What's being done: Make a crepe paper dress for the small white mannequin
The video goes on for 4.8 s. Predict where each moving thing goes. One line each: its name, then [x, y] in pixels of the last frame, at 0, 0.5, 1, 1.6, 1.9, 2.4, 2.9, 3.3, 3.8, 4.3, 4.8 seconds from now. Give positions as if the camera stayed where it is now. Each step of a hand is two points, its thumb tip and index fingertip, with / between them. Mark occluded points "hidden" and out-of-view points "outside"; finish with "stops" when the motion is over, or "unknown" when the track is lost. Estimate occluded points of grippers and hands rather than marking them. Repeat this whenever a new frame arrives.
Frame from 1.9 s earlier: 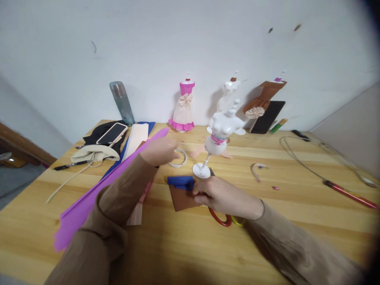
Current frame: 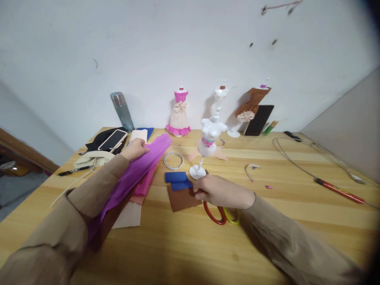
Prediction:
small brown crepe paper piece: [182, 199] [182, 199] [182, 199] [182, 199] [182, 199] [182, 199] [182, 199] [182, 191] [204, 167] [197, 173] [194, 165]
large purple crepe paper sheet: [125, 182] [122, 188] [115, 186] [106, 187] stops
left hand: [148, 150]/[145, 150] [151, 155]/[144, 154] [126, 141]/[125, 136] [175, 186]/[174, 185] [175, 191]/[176, 183] [176, 194]/[177, 188] [169, 202]/[175, 194] [176, 188]/[187, 176] [192, 152]/[191, 155] [195, 164]/[199, 164] [186, 153]/[191, 152]
right hand: [199, 195]/[200, 200] [187, 191]/[183, 189] [189, 203]/[186, 206] [195, 189]/[193, 189] [194, 191]/[188, 188] [195, 190]/[191, 187] [195, 191]/[193, 186] [191, 189]/[180, 169] [204, 167]/[202, 163] [205, 165]/[202, 153] [206, 166]/[211, 169]

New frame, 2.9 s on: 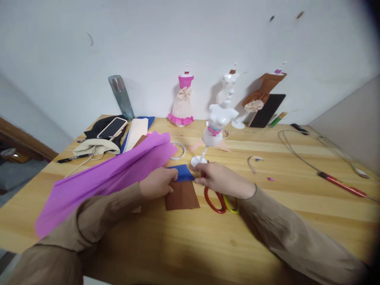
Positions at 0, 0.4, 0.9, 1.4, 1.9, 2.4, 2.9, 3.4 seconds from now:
small blue crepe paper piece: [183, 173] [183, 174] [184, 177] [184, 177] [184, 177] [177, 175] [186, 169] [191, 178]
small brown crepe paper piece: [182, 196] [185, 181] [209, 156] [203, 162] [198, 154] [150, 137] [155, 166] [161, 194]
left hand: [170, 191]/[176, 184] [178, 178]/[190, 165] [198, 140]/[195, 144] [200, 153]/[203, 153] [190, 142]/[195, 141] [166, 133]/[161, 131] [176, 207]/[174, 202] [187, 171]/[192, 170]
right hand: [196, 181]/[194, 176] [193, 178]/[182, 158] [208, 157]/[206, 153] [211, 155]/[207, 142] [211, 156]/[216, 159] [185, 185]/[178, 179] [194, 166]/[195, 166] [195, 165]/[195, 167]

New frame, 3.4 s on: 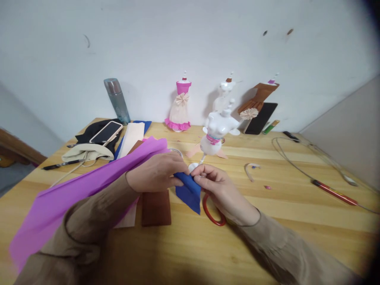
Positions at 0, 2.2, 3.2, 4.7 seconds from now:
small blue crepe paper piece: [189, 191] [189, 198] [216, 176] [218, 170]
large purple crepe paper sheet: [89, 185] [68, 188] [83, 195] [83, 195]
left hand: [185, 181]/[190, 181] [126, 133]/[126, 134] unknown
right hand: [194, 175]/[193, 176] [184, 190]/[185, 188] [208, 167]/[206, 158] [216, 163]/[224, 167]

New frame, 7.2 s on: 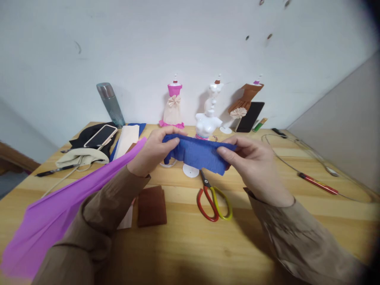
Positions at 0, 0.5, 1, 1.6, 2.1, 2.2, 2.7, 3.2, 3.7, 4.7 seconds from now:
small blue crepe paper piece: [198, 154] [203, 137] [202, 133] [201, 135] [202, 137] [202, 137] [201, 138] [202, 139] [202, 140] [204, 142]
small white mannequin with pink waistband: [205, 131] [205, 131] [205, 131] [205, 131] [203, 138] [203, 138] [203, 138] [204, 141] [205, 142] [206, 143]
left hand: [182, 140]/[186, 138] [187, 124]/[185, 129] [194, 120]/[188, 124] [194, 123]/[191, 126] [199, 125]/[193, 129] [199, 127]/[192, 129] [194, 134]/[193, 130] [198, 138]/[195, 128] [197, 137]/[195, 131] [199, 138]/[196, 132]
right hand: [213, 149]/[219, 152] [219, 133]/[222, 136] [216, 129]/[221, 129] [216, 128]/[222, 128] [216, 129]/[221, 128] [216, 130]/[220, 129] [217, 131]/[220, 131] [213, 134]/[218, 132] stops

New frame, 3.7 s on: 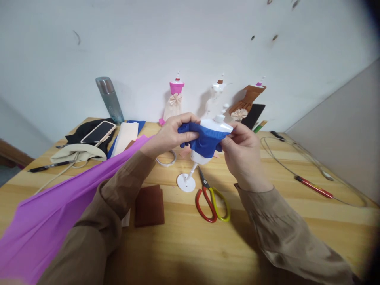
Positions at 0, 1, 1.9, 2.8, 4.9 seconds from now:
small blue crepe paper piece: [205, 140] [207, 142] [205, 153] [171, 146] [132, 170]
small brown crepe paper piece: [149, 206] [149, 206] [149, 206] [149, 206] [192, 162]
left hand: [199, 137]/[197, 130] [201, 138]/[198, 131] [200, 136]/[201, 137] [168, 132]/[167, 135] unknown
right hand: [216, 134]/[218, 133] [216, 135]/[220, 134] [225, 143]/[213, 134] [215, 136]/[210, 121] [182, 190]/[181, 154]

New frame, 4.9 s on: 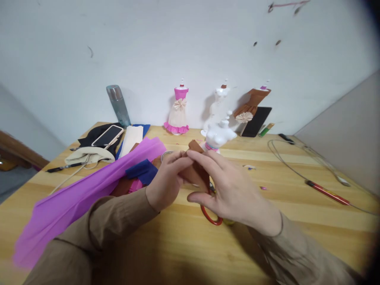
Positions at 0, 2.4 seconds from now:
small blue crepe paper piece: [141, 171] [141, 144]
large purple crepe paper sheet: [86, 192] [73, 196]
right hand: [188, 191]/[186, 156] [220, 249]/outside

